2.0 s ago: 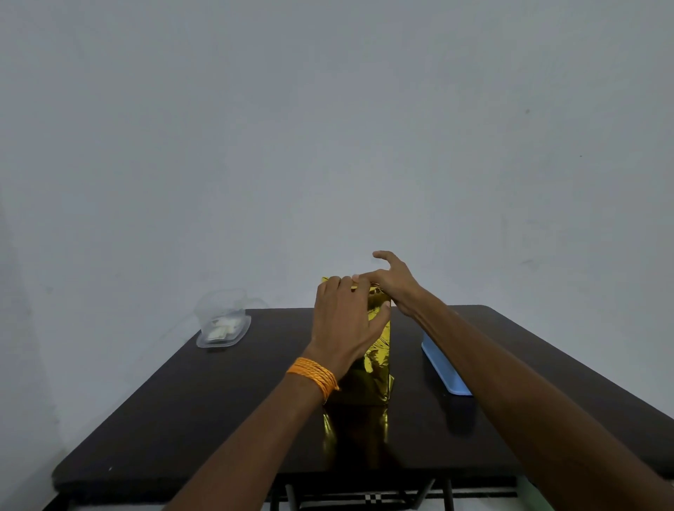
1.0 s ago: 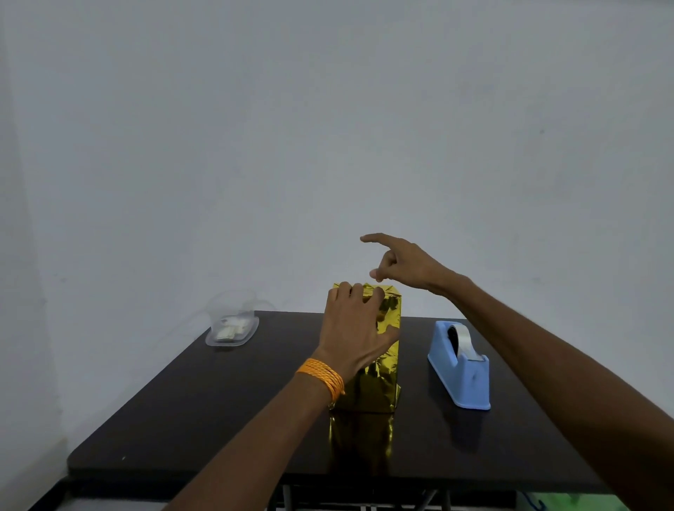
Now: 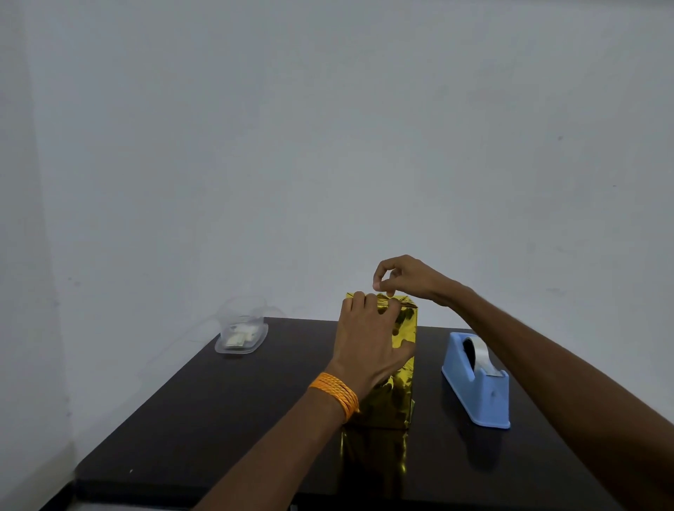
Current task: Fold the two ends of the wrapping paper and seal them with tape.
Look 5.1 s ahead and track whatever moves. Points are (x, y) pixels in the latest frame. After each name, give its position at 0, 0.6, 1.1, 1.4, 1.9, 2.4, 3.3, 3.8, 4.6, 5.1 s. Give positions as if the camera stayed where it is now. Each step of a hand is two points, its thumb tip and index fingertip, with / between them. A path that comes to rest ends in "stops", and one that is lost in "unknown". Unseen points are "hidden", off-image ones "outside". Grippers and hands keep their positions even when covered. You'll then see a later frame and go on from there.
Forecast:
box wrapped in gold foil paper: (379, 362) (380, 362) (379, 364) (380, 363) (379, 365) (379, 365) (379, 363) (379, 361) (369, 382) (368, 391)
left hand: (410, 336)/(391, 302) (409, 336)/(392, 303) (407, 333)/(391, 301) (371, 278)/(365, 272) (376, 293)/(379, 296) (375, 294)/(376, 296) (367, 293)/(365, 305) (350, 317)/(353, 322) (342, 331)/(348, 369) (338, 345)/(341, 376)
right hand: (378, 287)/(378, 289) (377, 294)/(392, 287) (380, 298)/(381, 301) (384, 297)/(385, 305) (383, 295)/(384, 306) (383, 296)/(385, 306) (387, 295)/(391, 308) (425, 325)/(407, 326) (394, 337)/(406, 364) (406, 387)/(395, 369)

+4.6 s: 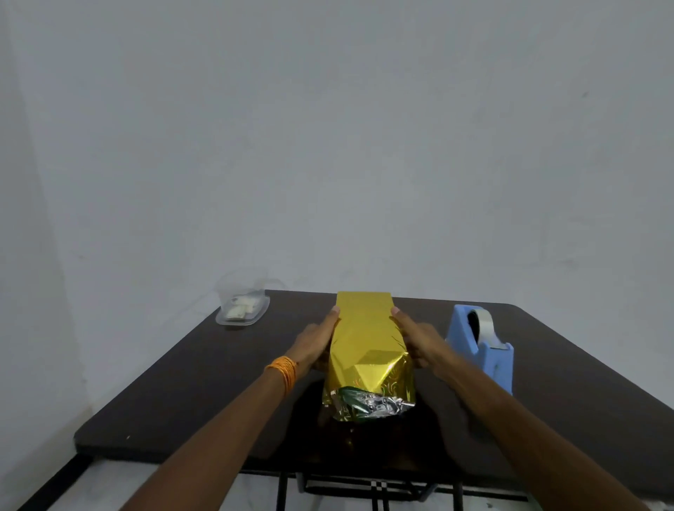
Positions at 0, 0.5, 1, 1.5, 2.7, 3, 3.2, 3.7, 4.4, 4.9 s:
box wrapped in gold foil paper: (368, 353) (368, 362) (363, 325) (378, 319) stops
left hand: (340, 302)/(347, 340) (337, 315)/(340, 347) (323, 284)/(342, 315) (335, 265)/(349, 304) (430, 235)/(418, 244) (437, 218)/(417, 233) (415, 267)/(394, 257) (345, 230)/(354, 233) (356, 212)/(356, 212) (383, 245)/(371, 247)
right hand: (395, 308)/(406, 335) (407, 358)/(396, 340) (393, 354)/(397, 308) (402, 298)/(398, 299) (397, 314)/(409, 285) stops

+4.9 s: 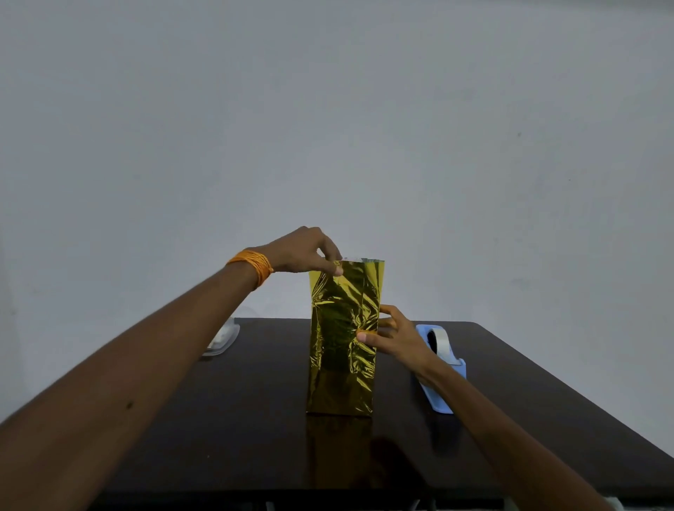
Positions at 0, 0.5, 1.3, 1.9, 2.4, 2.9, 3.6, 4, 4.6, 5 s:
left hand: (342, 272)/(332, 275) (386, 269)/(368, 272) (407, 234)/(398, 246) (443, 368)/(435, 364) (452, 379)/(433, 375) (453, 382)/(435, 373) (449, 388)/(434, 371) (434, 281)/(439, 273) (342, 283)/(336, 280) (344, 264)/(346, 270)
right hand: (359, 338)/(370, 309) (357, 338)/(369, 309) (371, 319)/(382, 300) (456, 347)/(463, 362) (446, 359)/(456, 364) (446, 356)/(455, 362) (470, 373)/(479, 389) (444, 301)/(444, 300) (368, 268)/(364, 254) (367, 263)/(356, 251)

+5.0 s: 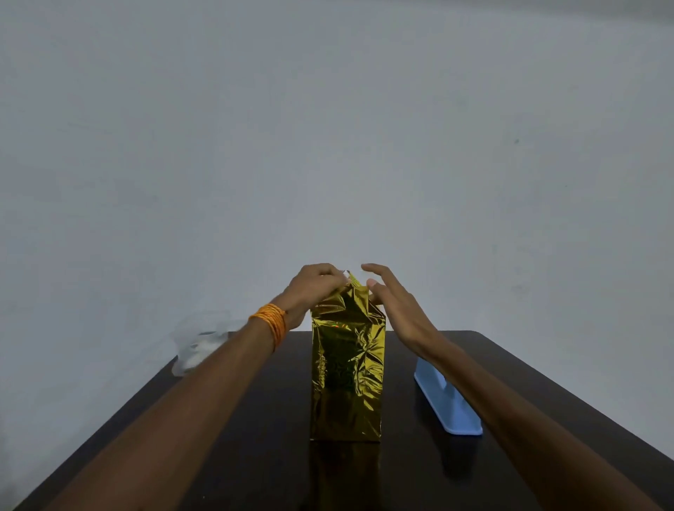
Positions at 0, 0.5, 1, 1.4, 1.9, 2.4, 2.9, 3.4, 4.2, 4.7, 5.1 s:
left hand: (349, 277)/(350, 284) (343, 309)/(360, 304) (348, 307)/(356, 302) (350, 314)/(351, 304) (349, 315)/(348, 302) (353, 315)/(348, 304) (351, 316)/(348, 306) (351, 316)/(344, 303) (352, 316)/(349, 305) (341, 294)/(331, 281) (331, 304)/(320, 277)
right hand: (374, 276)/(362, 264) (373, 278)/(362, 264) (362, 307)/(364, 269) (363, 312)/(362, 271) (377, 278)/(374, 272) (350, 296)/(335, 257) (342, 299)/(329, 268) (339, 304)/(328, 268) (351, 302)/(358, 293) (361, 307)/(361, 300) (359, 306)/(360, 300)

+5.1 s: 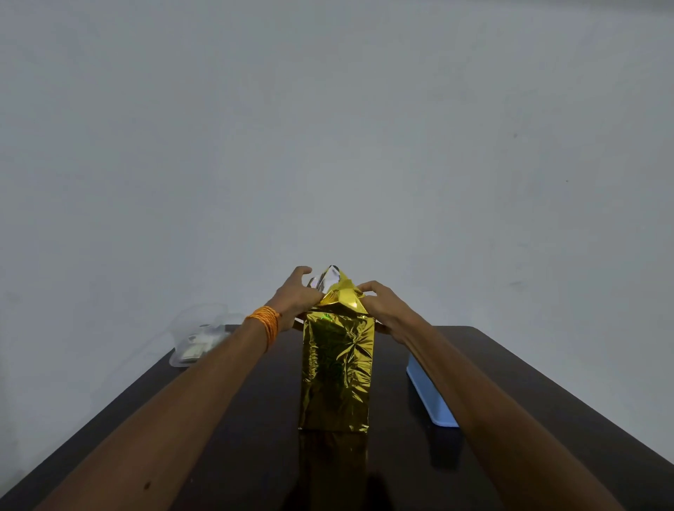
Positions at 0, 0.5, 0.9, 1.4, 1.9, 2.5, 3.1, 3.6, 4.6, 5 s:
left hand: (322, 298)/(313, 272) (328, 278)/(314, 260) (399, 263)/(398, 253) (451, 387)/(435, 383) (453, 397)/(434, 381) (455, 399)/(435, 381) (455, 400)/(435, 382) (420, 323)/(429, 313) (312, 284)/(316, 275) (292, 251)/(304, 247)
right hand: (349, 300)/(352, 295) (350, 294)/(355, 290) (406, 284)/(411, 288) (457, 362)/(459, 376) (443, 362)/(452, 371) (453, 378)/(462, 385) (468, 408)/(477, 415) (456, 311)/(456, 312) (360, 283)/(353, 268) (364, 287)/(355, 271)

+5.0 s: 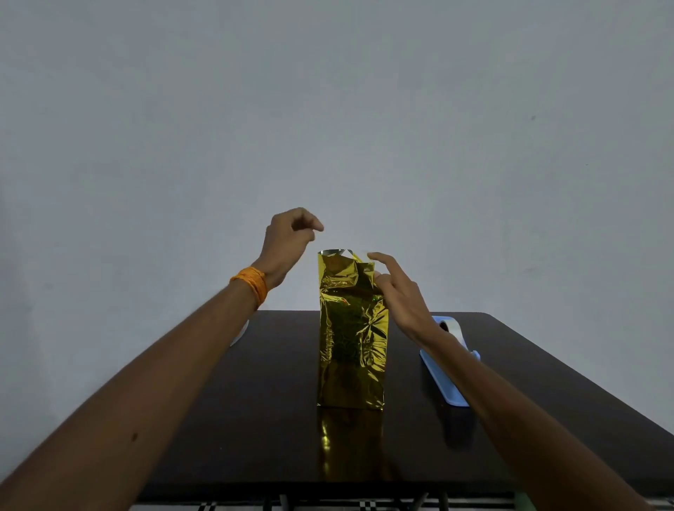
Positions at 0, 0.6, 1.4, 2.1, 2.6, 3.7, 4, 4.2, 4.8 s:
left hand: (309, 236)/(320, 232) (329, 279)/(337, 283) (326, 280)/(335, 283) (349, 288)/(353, 285) (339, 273)/(343, 267) (346, 284)/(352, 279) stops
right hand: (379, 270)/(370, 255) (376, 269)/(368, 255) (375, 237)/(388, 220) (373, 284)/(378, 255) (375, 285)/(376, 255) (371, 264)/(370, 262) (360, 269)/(354, 233) (354, 274)/(342, 240) (348, 280)/(338, 252)

